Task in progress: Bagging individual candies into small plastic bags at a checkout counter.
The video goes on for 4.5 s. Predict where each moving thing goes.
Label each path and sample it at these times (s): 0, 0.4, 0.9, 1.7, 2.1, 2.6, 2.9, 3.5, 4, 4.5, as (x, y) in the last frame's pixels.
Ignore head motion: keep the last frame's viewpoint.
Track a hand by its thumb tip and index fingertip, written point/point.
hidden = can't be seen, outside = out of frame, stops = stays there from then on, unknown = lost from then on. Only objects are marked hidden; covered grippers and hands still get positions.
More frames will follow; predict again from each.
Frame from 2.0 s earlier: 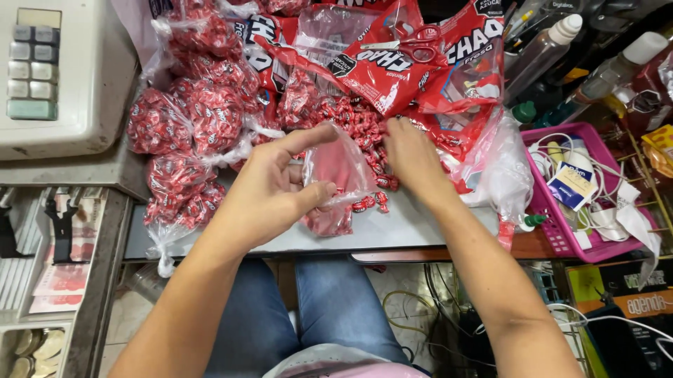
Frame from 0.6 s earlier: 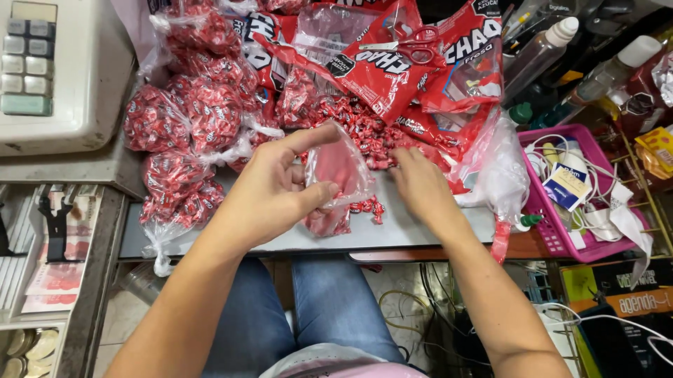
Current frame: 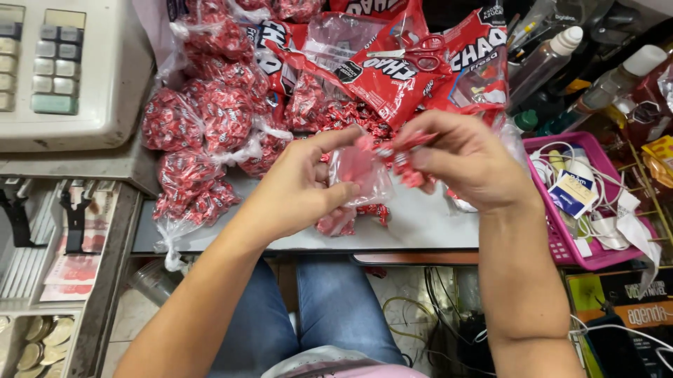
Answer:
small clear plastic candy bag: (351, 189) (344, 191) (340, 191) (344, 185) (343, 187) (346, 191) (348, 194) (331, 194) (328, 257) (304, 294)
handful of red wrapped candies: (408, 158) (366, 142) (366, 152) hidden hidden hidden hidden hidden hidden hidden
handful of red wrapped candies: (373, 213) (373, 213) (373, 213) (393, 179) (401, 167) (363, 176) (365, 158) hidden hidden hidden
left hand: (359, 191)/(368, 134) (352, 192)/(360, 135) (354, 189)/(358, 134) (342, 197)/(349, 142) (342, 201)/(353, 144) (342, 199)/(357, 140) (353, 203)/(362, 145) (310, 183)/(338, 147) (320, 232)/(374, 242) (320, 311)/(333, 317)
right hand: (409, 159)/(399, 142) (371, 154)/(363, 143) (345, 168)/(357, 133) (368, 212)/(368, 201) (413, 172)/(412, 168) (384, 176)/(387, 171) (381, 158)/(384, 156) (351, 231)/(338, 181) (326, 301)/(330, 290) (418, 301)/(387, 326)

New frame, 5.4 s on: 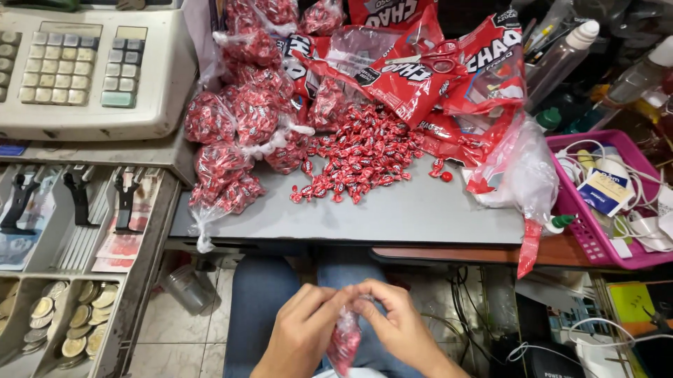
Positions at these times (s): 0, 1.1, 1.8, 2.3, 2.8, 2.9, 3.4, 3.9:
small clear plastic candy bag: (344, 338) (348, 287) (274, 148) (224, 87) stops
small clear plastic candy bag: hidden hidden hidden hidden hidden hidden (546, 215) (509, 283)
left hand: (341, 302)/(355, 289) (345, 298)/(350, 294) (242, 177)/(255, 166) (352, 180)/(355, 169) (504, 244)/(512, 237) (518, 240)/(532, 233) (512, 218)/(537, 208) (481, 240)/(504, 210)
right hand: (352, 302)/(345, 299) (350, 295)/(351, 288) (359, 259)/(358, 247) (451, 238)/(451, 240) (553, 215)/(552, 204) (547, 215)/(562, 196) (547, 218)/(569, 220) (653, 332)/(631, 350)

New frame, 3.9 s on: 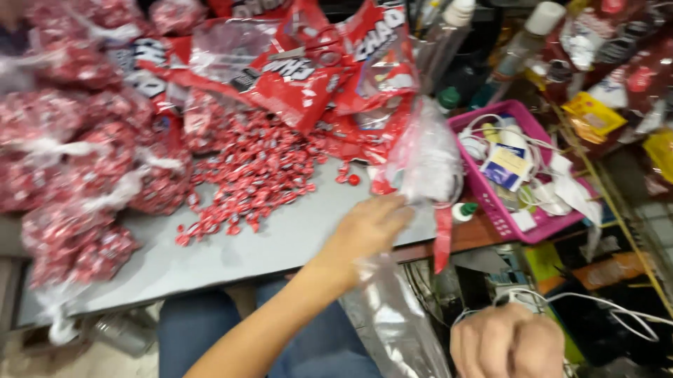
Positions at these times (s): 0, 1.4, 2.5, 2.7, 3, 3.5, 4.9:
small clear plastic candy bag: (400, 320) (237, 304) (277, 285) (273, 265) (283, 263) (245, 258) (229, 233)
left hand: (392, 247)/(412, 209) (233, 295)/(228, 260) (185, 293)/(163, 277) (214, 303)/(177, 293) (260, 315)/(225, 315) (187, 265)/(207, 255) (224, 239)/(228, 191)
right hand: (527, 368)/(516, 376) (247, 328)/(253, 260) (370, 247)/(382, 206) (346, 239)/(370, 211) (256, 325)/(267, 304) (310, 184)/(329, 151) (273, 218)/(257, 198)

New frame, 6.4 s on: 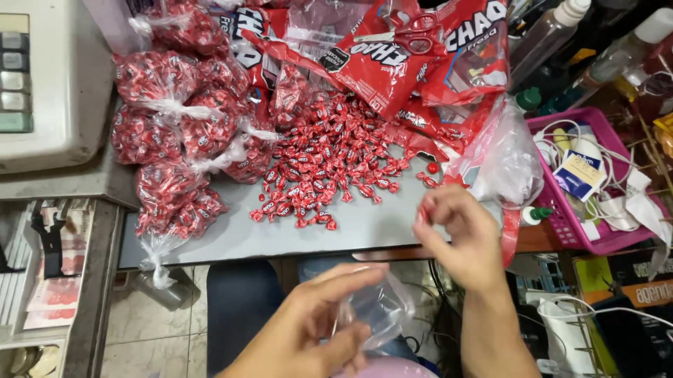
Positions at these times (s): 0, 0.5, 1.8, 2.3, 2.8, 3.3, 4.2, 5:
small clear plastic candy bag: (373, 307) (362, 286) (331, 159) (269, 134) (213, 127) (282, 134) (294, 128) (308, 135)
handful of red wrapped candies: hidden hidden hidden hidden (300, 150) (328, 82) hidden hidden
left hand: (370, 325)/(389, 274) (360, 301)/(370, 249) (333, 170)/(329, 109) (269, 142)/(251, 68) (213, 119)/(182, 37) (289, 129)/(276, 73) (294, 130)/(284, 69) (308, 141)/(303, 80)
right hand: (413, 226)/(432, 227) (423, 186)/(422, 181) (388, 144)/(387, 121) (326, 124)/(327, 97) (307, 166)/(296, 150) (337, 80)/(324, 58) (354, 141)/(348, 134) (344, 84)/(343, 43)

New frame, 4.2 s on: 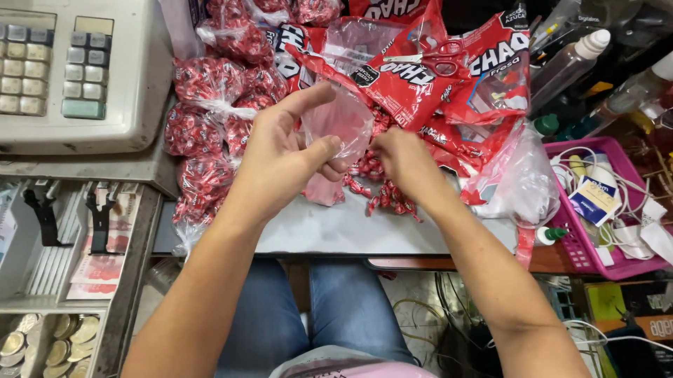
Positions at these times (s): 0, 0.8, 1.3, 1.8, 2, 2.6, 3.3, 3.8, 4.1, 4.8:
small clear plastic candy bag: (334, 139) (347, 146) (346, 146) (361, 158) (350, 155) (343, 148) (357, 152) (349, 150) (348, 148) (361, 158)
handful of red wrapped candies: hidden hidden (388, 151) (371, 110) (361, 120) hidden hidden hidden hidden hidden
handful of red wrapped candies: hidden hidden hidden hidden hidden (398, 196) (438, 105) hidden hidden hidden
handful of red wrapped candies: hidden hidden hidden hidden hidden hidden (426, 191) (426, 191) (420, 183) (398, 148)
left hand: (335, 140)/(329, 87) (348, 151)/(346, 97) (345, 151)/(343, 99) (362, 159)/(361, 105) (355, 158)/(356, 106) (344, 157)/(339, 103) (357, 164)/(360, 114) (350, 163)/(348, 109) (346, 163)/(347, 108) (361, 171)/(368, 117)
right hand: (378, 156)/(373, 149) (383, 103)/(385, 68) (390, 147)/(387, 143) (380, 98)/(386, 80) (367, 117)/(369, 97) (391, 206)/(395, 174) (425, 115)/(419, 110) (399, 149)/(394, 108) (406, 203)/(414, 173) (413, 138)/(406, 141)

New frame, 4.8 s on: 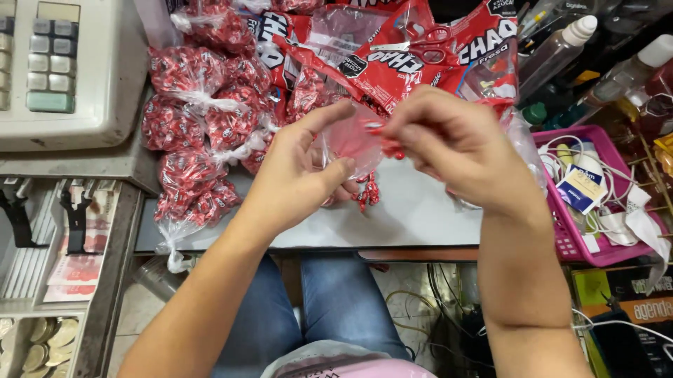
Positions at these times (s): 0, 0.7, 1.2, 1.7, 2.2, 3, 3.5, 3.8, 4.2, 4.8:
small clear plastic candy bag: (349, 149) (324, 142) (329, 144) (333, 143) (323, 153) (321, 142) (320, 144) (342, 145) (329, 150) (316, 238)
handful of red wrapped candies: (367, 191) (359, 180) (389, 141) (365, 96) (309, 94) hidden hidden hidden hidden hidden
handful of red wrapped candies: hidden hidden hidden hidden hidden (360, 169) (373, 167) (374, 106) (328, 126) hidden
left hand: (349, 162)/(355, 107) (322, 157)/(321, 94) (327, 158)/(330, 101) (332, 159)/(334, 98) (323, 155)/(324, 96) (323, 156)/(317, 97) (321, 157)/(318, 98) (344, 161)/(344, 103) (331, 151)/(328, 95) (305, 213)/(360, 223)
right hand: (401, 127)/(394, 130) (346, 183)/(363, 143) (396, 145)/(392, 146) (349, 108)/(357, 99) (322, 96)/(313, 87) (345, 119)/(349, 111) (373, 161)/(379, 163) (385, 104)/(376, 94) (342, 140)/(326, 107) (320, 275)/(336, 279)

